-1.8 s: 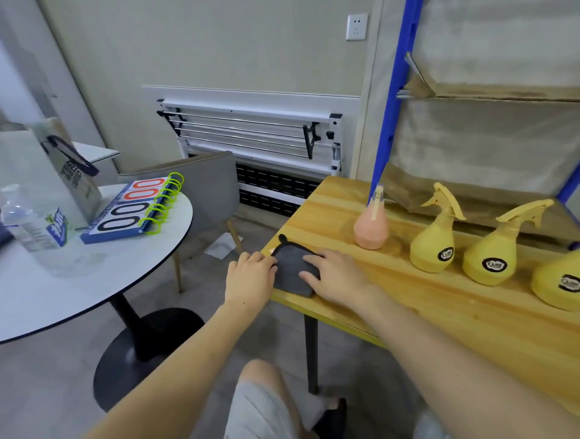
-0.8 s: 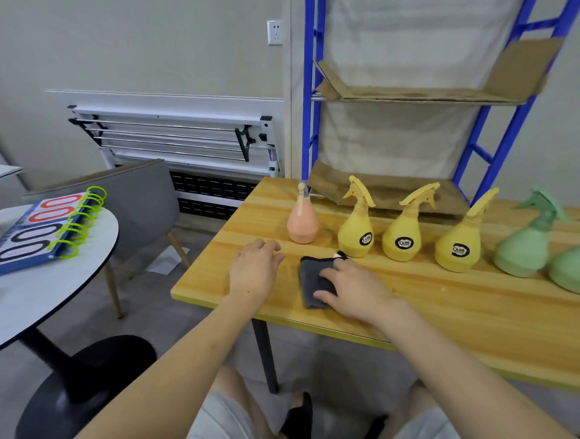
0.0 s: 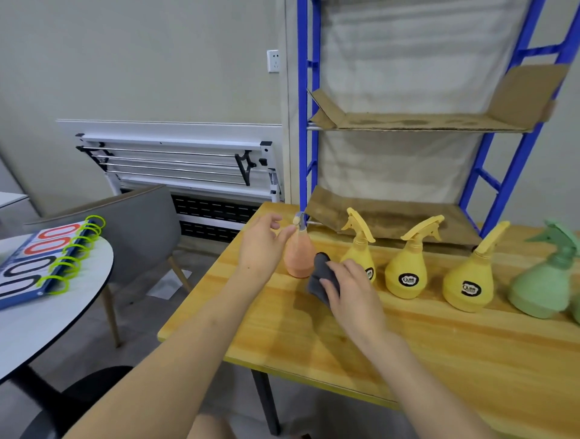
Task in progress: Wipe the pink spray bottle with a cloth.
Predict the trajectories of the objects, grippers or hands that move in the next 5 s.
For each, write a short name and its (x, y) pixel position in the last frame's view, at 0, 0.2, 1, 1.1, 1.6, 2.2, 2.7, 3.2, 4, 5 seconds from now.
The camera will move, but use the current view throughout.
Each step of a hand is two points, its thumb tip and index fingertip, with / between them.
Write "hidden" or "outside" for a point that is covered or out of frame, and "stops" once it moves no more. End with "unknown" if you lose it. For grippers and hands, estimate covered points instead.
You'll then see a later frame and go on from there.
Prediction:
dark gray cloth: (321, 275) (324, 269) (294, 240) (293, 241) (295, 239) (315, 264) (310, 265) (311, 266) (298, 270) (287, 256)
pink spray bottle: (300, 251) (300, 252) (294, 271) (293, 271) (293, 272) (301, 261) (298, 261) (297, 264) (279, 265) (276, 271)
left hand: (292, 224)/(281, 217) (305, 219)/(295, 213) (280, 223)/(291, 219) (280, 222)/(291, 219) (279, 222)/(293, 222) (283, 221)/(296, 219) (283, 220)/(295, 219) (279, 220)/(294, 224) (286, 225)/(297, 213) (276, 225)/(283, 227)
right hand: (324, 280)/(329, 263) (328, 272)/(332, 253) (298, 253)/(298, 231) (295, 260)/(298, 236) (295, 255)/(295, 239) (321, 266)/(322, 255) (316, 264)/(317, 253) (318, 260)/(316, 255) (303, 265)/(299, 250) (294, 257)/(291, 240)

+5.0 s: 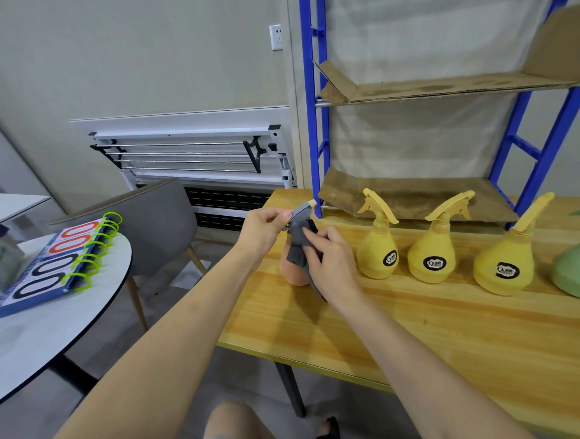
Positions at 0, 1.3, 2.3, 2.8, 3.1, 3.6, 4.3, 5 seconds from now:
dark gray cloth: (301, 244) (293, 242) (313, 230) (316, 234) (318, 263) (313, 262) (316, 272) (309, 263)
left hand: (287, 212)/(295, 214) (286, 212)/(295, 216) (289, 213)/(294, 222) (287, 212)/(296, 214) (284, 217)/(292, 220) (291, 233)/(295, 233) (299, 236)/(293, 240) (293, 240)/(289, 227)
right hand: (308, 244)/(304, 227) (301, 242)/(299, 224) (321, 224)/(320, 216) (326, 226)/(321, 220) (327, 254)/(326, 251) (319, 260)/(317, 253) (322, 265)/(320, 257) (313, 251)/(304, 253)

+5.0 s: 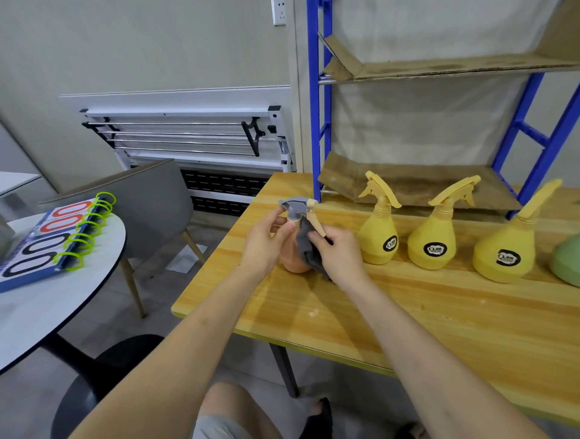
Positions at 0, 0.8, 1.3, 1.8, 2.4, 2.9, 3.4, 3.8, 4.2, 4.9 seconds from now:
dark gray cloth: (307, 246) (312, 255) (312, 251) (310, 243) (312, 248) (313, 248) (319, 263) (315, 269) (314, 277) (318, 271)
left hand: (292, 222)/(288, 209) (290, 231)/(289, 222) (295, 238)/(288, 223) (287, 236)/(287, 225) (290, 239)/(288, 230) (295, 243)/(290, 234) (293, 241)/(288, 227) (284, 244)/(282, 225) (300, 227)/(290, 217) (291, 235)/(279, 225)
right hand: (312, 234)/(303, 236) (314, 237)/(305, 225) (310, 224)/(299, 214) (311, 222)/(298, 217) (314, 231)/(304, 222) (316, 230)/(304, 233) (321, 246)/(312, 241) (323, 261)/(312, 260) (312, 285)/(319, 257) (322, 274)/(319, 259)

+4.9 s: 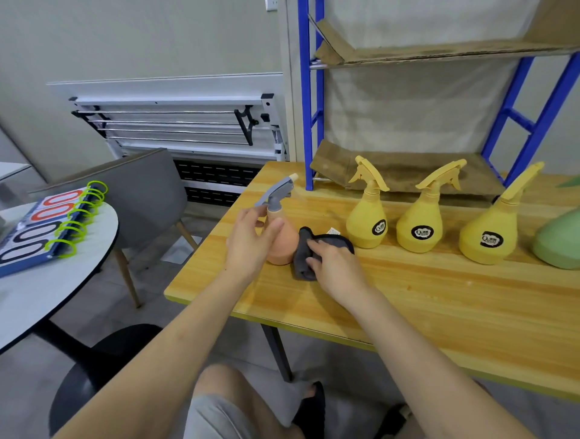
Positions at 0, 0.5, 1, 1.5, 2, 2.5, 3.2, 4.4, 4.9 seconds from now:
dark gray cloth: (308, 254) (305, 254) (306, 258) (308, 252) (308, 257) (308, 249) (308, 248) (335, 243) (394, 227)
pink spray bottle: (280, 234) (282, 233) (281, 236) (283, 237) (283, 235) (281, 235) (281, 236) (296, 205) (295, 172)
left hand: (281, 218)/(270, 210) (275, 218)/(277, 208) (284, 224)/(268, 214) (278, 228)/(277, 214) (286, 226)/(273, 218) (275, 224)/(271, 218) (282, 231)/(274, 213) (300, 223)/(280, 200) (330, 198)/(335, 204)
right hand: (312, 257)/(310, 243) (311, 254)/(310, 255) (308, 260)/(307, 248) (310, 253)/(307, 240) (307, 262)/(307, 247) (310, 250)/(303, 238) (308, 250)/(303, 230) (337, 248)/(337, 229) (396, 230)/(400, 210)

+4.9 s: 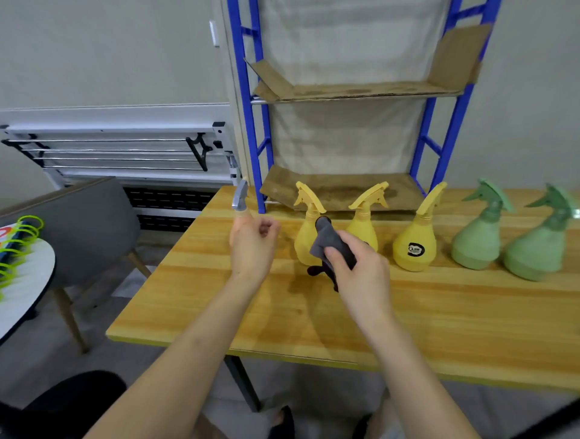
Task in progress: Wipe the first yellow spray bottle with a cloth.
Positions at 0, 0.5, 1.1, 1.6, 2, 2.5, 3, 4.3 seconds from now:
dark gray cloth: (330, 246) (359, 241) (329, 242) (301, 243) (290, 236) (277, 233) (278, 233) (290, 252)
yellow spray bottle: (308, 233) (316, 237) (287, 248) (279, 256) stops
left hand: (274, 222)/(279, 228) (322, 204)/(305, 196) (271, 221)/(279, 207) (265, 227)/(276, 213) (263, 227)/(277, 212) (262, 228)/(275, 214) stops
right hand: (331, 248)/(334, 230) (361, 243)/(358, 230) (331, 243)/(331, 236) (300, 238)/(306, 223) (288, 229)/(289, 218) (279, 233)/(275, 225) (278, 232)/(276, 228) (292, 237)/(290, 224)

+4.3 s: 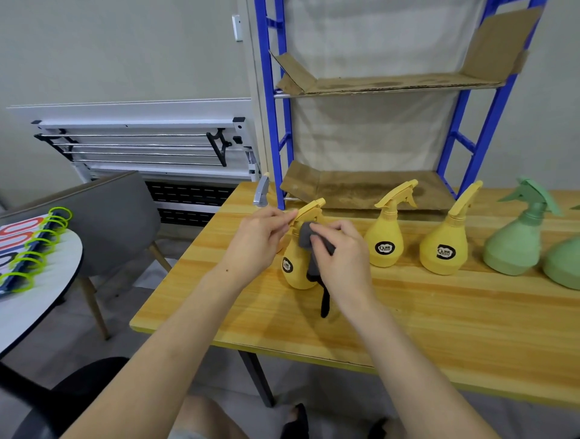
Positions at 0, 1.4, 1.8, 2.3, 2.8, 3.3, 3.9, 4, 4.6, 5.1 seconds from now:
dark gray cloth: (313, 251) (311, 253) (340, 241) (339, 266) (334, 260) (336, 263) (326, 264) (325, 261) (319, 255) (305, 231)
left hand: (284, 226)/(295, 210) (283, 227)/(294, 210) (288, 218)/(296, 207) (293, 211)/(303, 206) (291, 211)/(300, 205) (290, 212)/(300, 206) (305, 208)/(309, 197) (307, 209)/(310, 199) (285, 210)/(296, 205) (285, 210)/(299, 206)
right hand: (316, 235)/(313, 222) (311, 242)/(309, 231) (342, 221)/(340, 211) (342, 242)/(334, 239) (335, 239)/(332, 231) (337, 238)/(330, 236) (328, 235)/(323, 229) (328, 235)/(323, 226) (324, 239)/(323, 224) (311, 232)/(309, 223)

